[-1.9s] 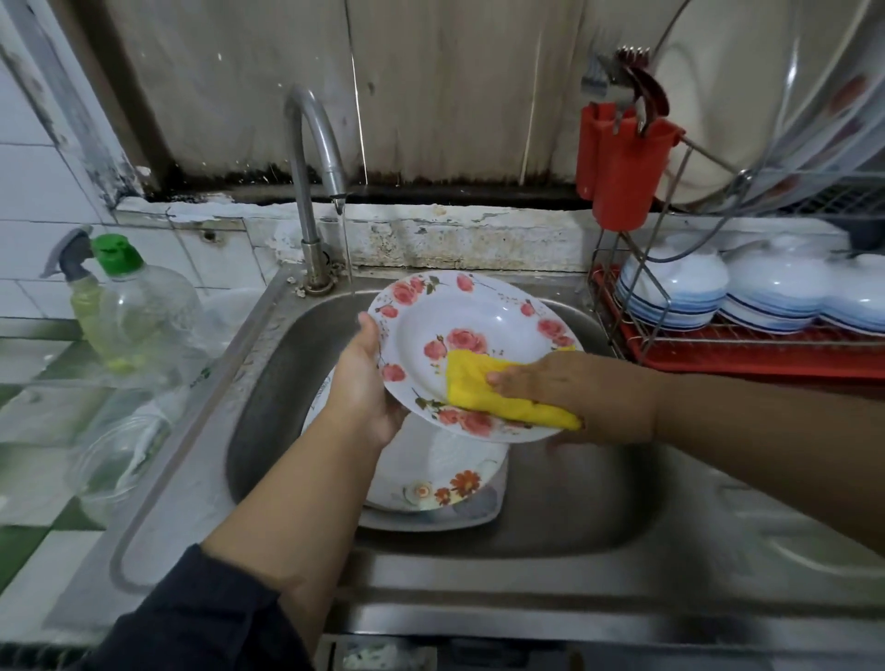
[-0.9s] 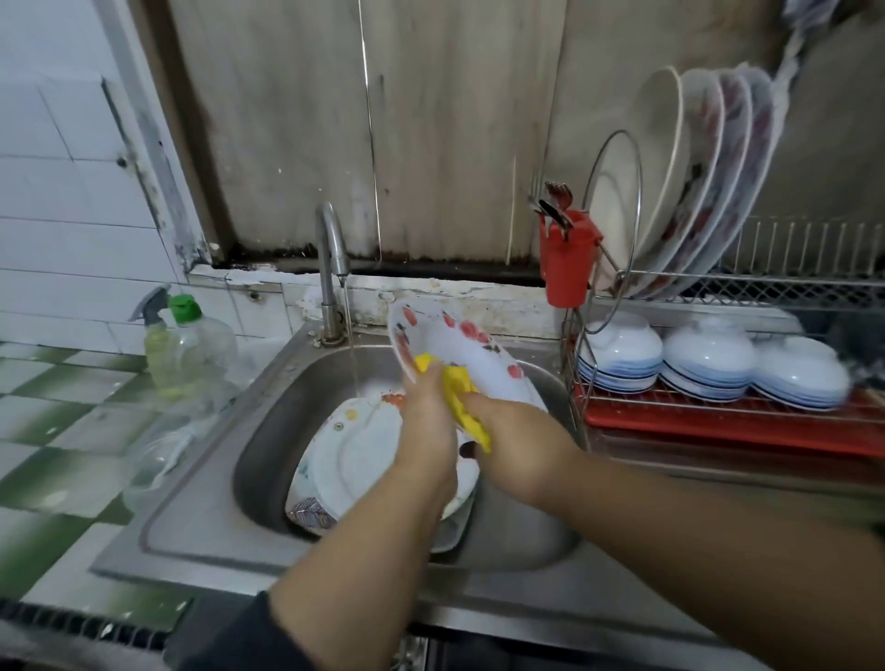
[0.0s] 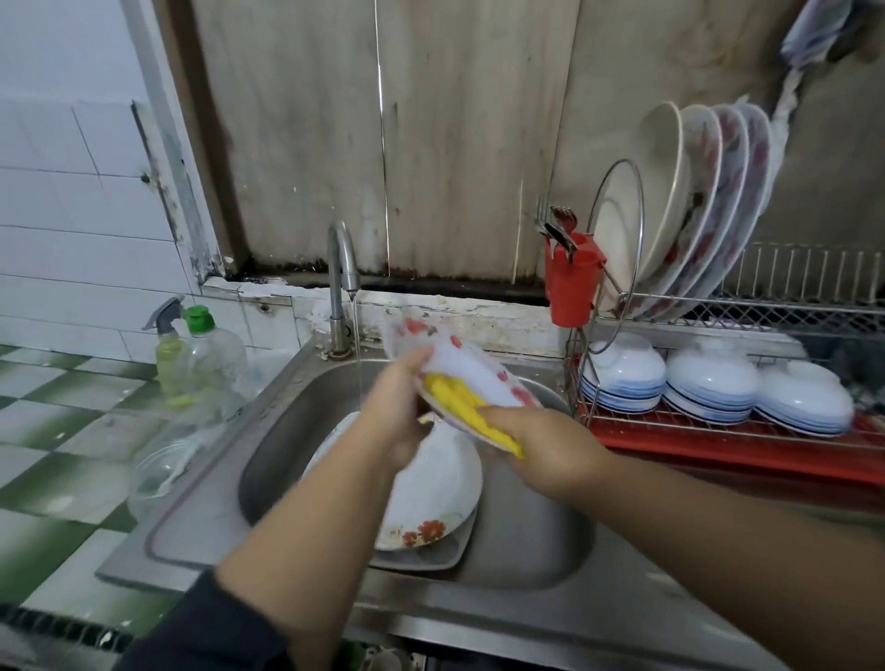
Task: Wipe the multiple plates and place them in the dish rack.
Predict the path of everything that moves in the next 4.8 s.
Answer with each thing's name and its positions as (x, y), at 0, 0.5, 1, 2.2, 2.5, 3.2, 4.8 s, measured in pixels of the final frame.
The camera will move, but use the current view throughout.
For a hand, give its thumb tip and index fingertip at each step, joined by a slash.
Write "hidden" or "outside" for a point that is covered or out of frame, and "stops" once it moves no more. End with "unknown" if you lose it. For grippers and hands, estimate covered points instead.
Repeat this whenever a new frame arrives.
white plate with red roses: (463, 376) (479, 400) (396, 424) (402, 442) (419, 441) (460, 426) (433, 345)
yellow cloth: (467, 410) (531, 436) (510, 467) (420, 390) (414, 383) (443, 372) (439, 399)
left hand: (434, 351)/(455, 360) (412, 371)/(403, 384) (320, 426)/(332, 427) (316, 373)/(341, 379) (328, 359)/(370, 383) (372, 337)/(416, 360) (407, 365)/(459, 375)
right hand: (494, 441)/(460, 410) (486, 403)/(487, 380) (505, 420)/(485, 433) (400, 352)/(383, 334) (402, 368)/(372, 354) (431, 360)/(372, 314) (493, 368)/(444, 341)

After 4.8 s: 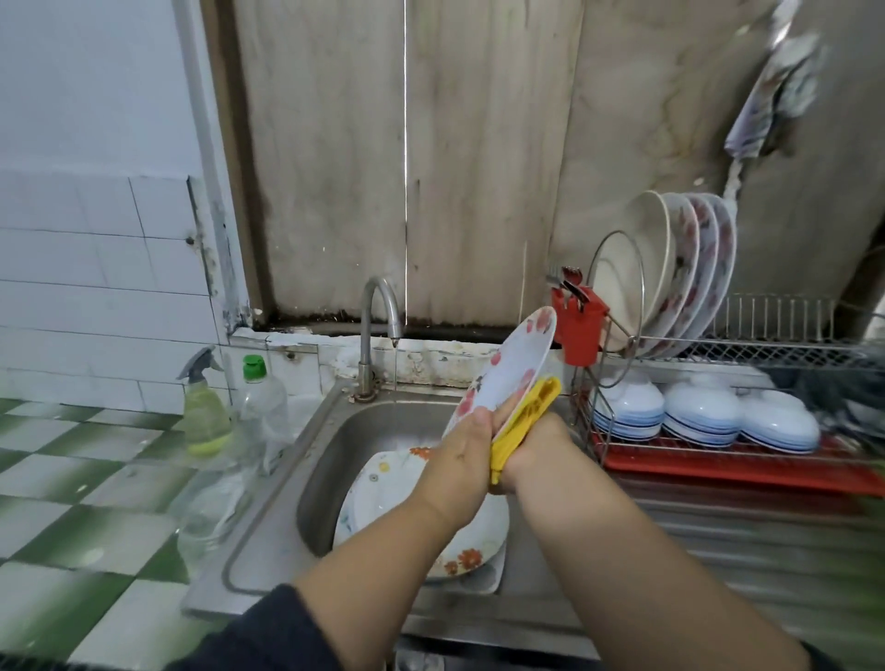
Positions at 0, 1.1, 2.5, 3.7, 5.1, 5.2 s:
white plate with red roses: (503, 380) (504, 383) outside (747, 253) (749, 265) (749, 265)
yellow cloth: (520, 422) (519, 480) (668, 354) (697, 242) (650, 333) (632, 352)
left hand: (480, 398)/(513, 406) (475, 451)/(488, 461) (629, 285)/(622, 290) (679, 167)/(675, 181) (612, 267)/(626, 282) (595, 280)/(604, 297)
right hand: (568, 395)/(516, 377) (576, 392)/(523, 388) outside (741, 252)/(743, 256) (669, 310)/(644, 322) (655, 321)/(625, 328)

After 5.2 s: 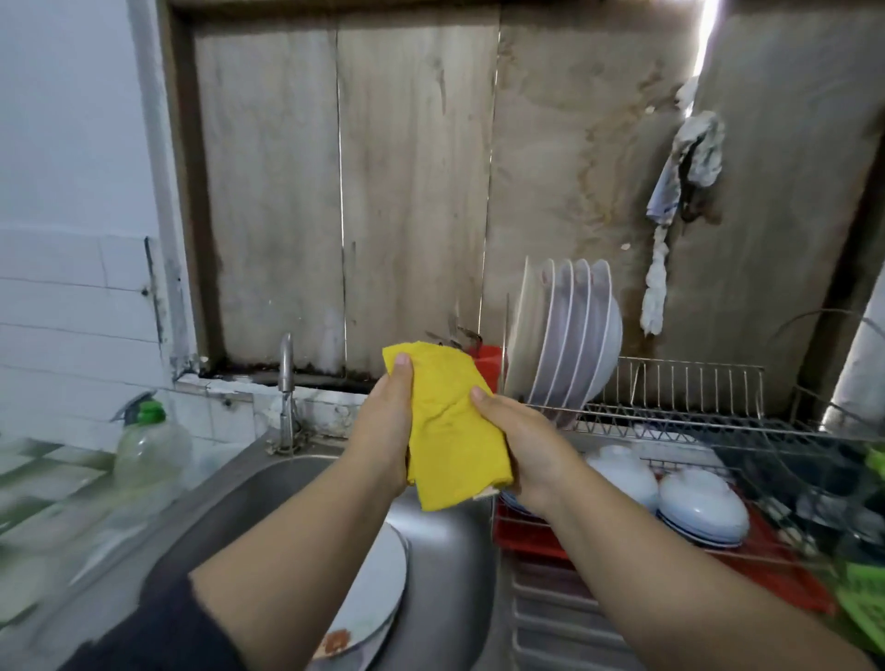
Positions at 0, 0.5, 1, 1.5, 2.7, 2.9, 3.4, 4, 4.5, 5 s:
yellow cloth: (449, 423) (359, 501) (334, 547) (352, 562) (355, 555) (360, 549) (376, 533) (383, 533) (362, 525) (347, 620)
white plate with orange flowers: (366, 588) (366, 588) (366, 588) (293, 582) (300, 554) (299, 553) (311, 510) (311, 508) (344, 556) (337, 560)
left hand: (408, 348)/(429, 365) (314, 433)/(331, 457) (287, 506)/(306, 514) (249, 592)/(223, 584) (272, 538)/(286, 525) (277, 525)/(292, 521) (312, 464)/(326, 467) (310, 462)/(324, 463) (284, 504)/(327, 512) (288, 511)/(318, 522)
right hand: (465, 392)/(452, 397) (377, 456)/(371, 457) (346, 522)/(343, 528) (359, 540)/(356, 550) (364, 535)/(359, 544) (369, 531)/(366, 540) (390, 517)/(383, 518) (393, 514)/(394, 520) (336, 534)/(369, 503) (355, 597)/(342, 604)

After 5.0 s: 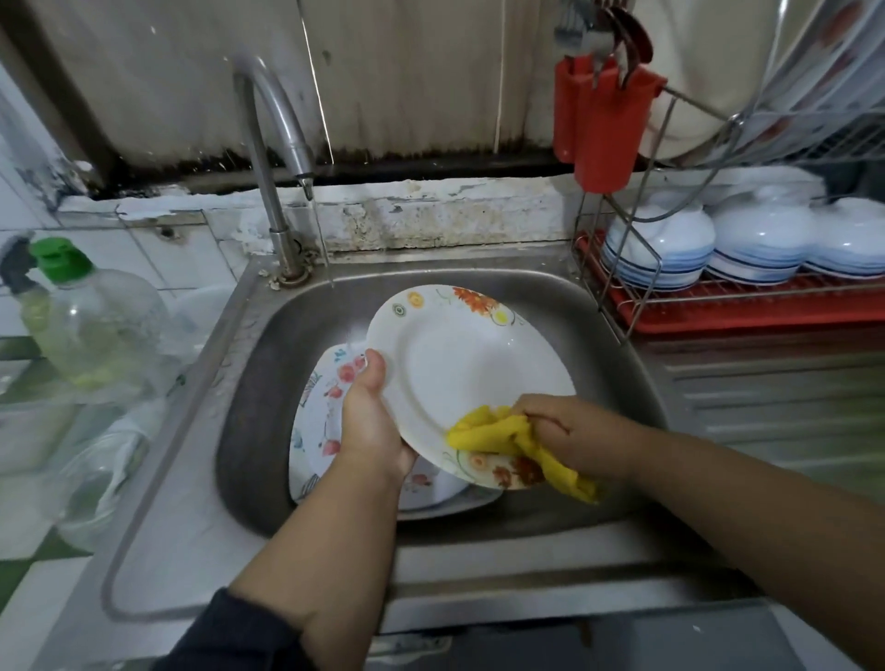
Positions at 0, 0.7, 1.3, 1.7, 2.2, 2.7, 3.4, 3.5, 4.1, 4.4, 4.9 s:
yellow cloth: (514, 443) (489, 335) (528, 384) (554, 366) (549, 369) (571, 336) (553, 347) (539, 327) (679, 311) (670, 341) (491, 261)
white plate with orange flowers: (467, 385) (493, 385) (490, 348) (538, 326) (554, 311) (570, 281) (526, 282) (519, 281) (568, 302) (534, 316) (454, 394)
left hand: (382, 344)/(427, 348) (387, 343)/(434, 342) (376, 322)/(425, 315) (438, 292)/(479, 290) (498, 303)/(507, 287) (526, 265)/(524, 264) (498, 276)/(461, 261) (495, 253)/(468, 250) (460, 321)/(419, 330) (405, 361)/(413, 357) (301, 394)/(327, 398)
right hand: (517, 419)/(496, 428) (487, 344)/(484, 292) (549, 409)/(509, 370) (609, 396)/(529, 341) (581, 414)/(522, 342) (588, 385)/(530, 311) (551, 384)/(501, 342) (554, 377)/(499, 317) (609, 282)/(616, 249) (629, 277)/(601, 275) (493, 297)/(462, 292)

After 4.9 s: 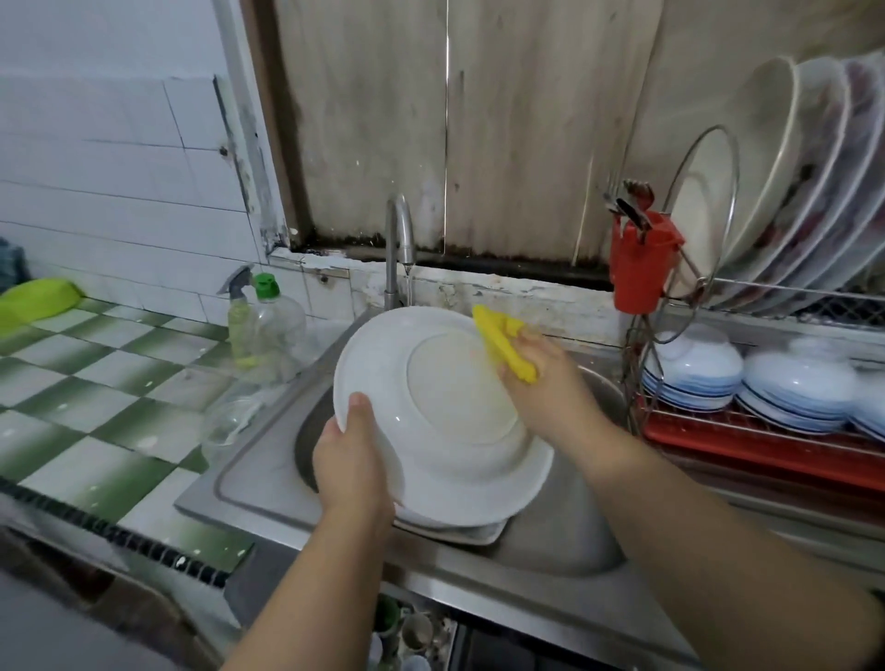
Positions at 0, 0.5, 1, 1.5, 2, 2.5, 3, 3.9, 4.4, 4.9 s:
yellow cloth: (503, 342) (488, 348) (469, 330) (441, 360) (505, 392) (510, 328) (492, 412) (515, 391) (537, 387) (586, 439)
white plate with orange flowers: (442, 415) (461, 405) (475, 398) (467, 408) (455, 366) (484, 400) (449, 312) (487, 288) (544, 315) (536, 375)
left hand: (356, 389)/(371, 398) (392, 360)/(404, 378) (394, 328)/(418, 354) (374, 314)/(420, 360) (351, 333)/(383, 344) (429, 315)/(440, 351) (403, 337)/(420, 332) (396, 238)/(429, 262) (502, 347)/(544, 362) (561, 425)/(552, 415)
right hand: (499, 366)/(479, 357) (491, 380)/(468, 334) (440, 372)/(450, 304) (445, 380)/(416, 349) (487, 420)/(467, 368) (491, 281)/(475, 258) (490, 371)/(470, 366) (519, 348)/(498, 342) (539, 340)/(485, 352) (590, 365)/(552, 356)

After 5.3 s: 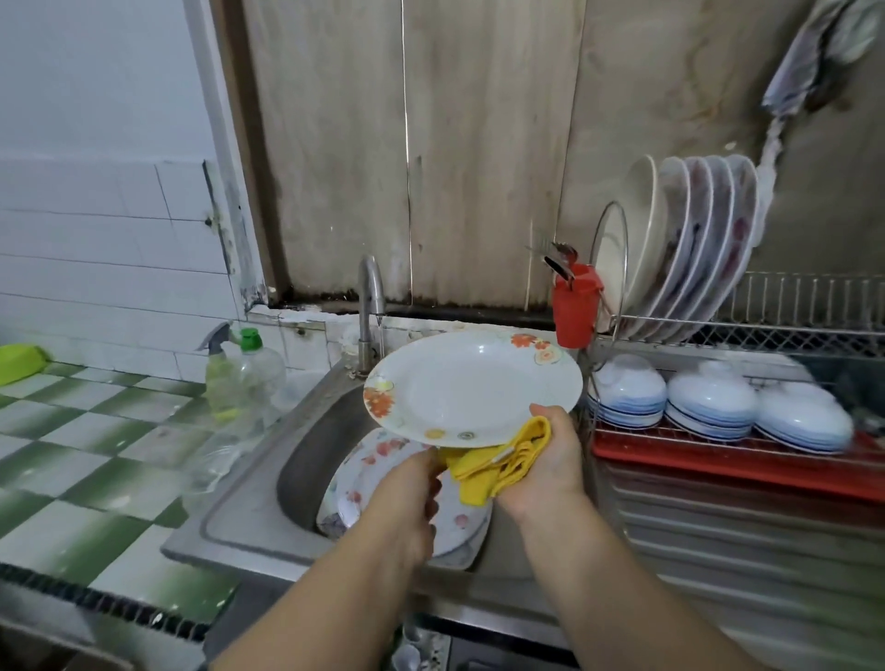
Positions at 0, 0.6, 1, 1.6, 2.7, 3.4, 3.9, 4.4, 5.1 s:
yellow cloth: (495, 462) (434, 461) (417, 483) (557, 435) (714, 192) (695, 202) (695, 208) (728, 215) (606, 311)
white plate with orange flowers: (473, 386) (426, 360) (441, 395) (724, 417) outside (806, 200) (784, 226) (833, 206) (811, 184)
left hand: (447, 447)/(456, 452) (411, 391)/(440, 396) (421, 394)/(443, 381) (536, 336)/(564, 344) (695, 82)/(676, 98) (683, 101)/(665, 110) (679, 109)/(657, 118) (714, 107)/(701, 113) (598, 207)/(590, 201)
right hand: (521, 398)/(497, 379) (465, 407)/(453, 391) (502, 460)/(501, 436) (858, 536)/outside outside (821, 190)/(854, 156) (783, 221)/(820, 177) (840, 168)/(844, 146) (659, 259)/(664, 224)

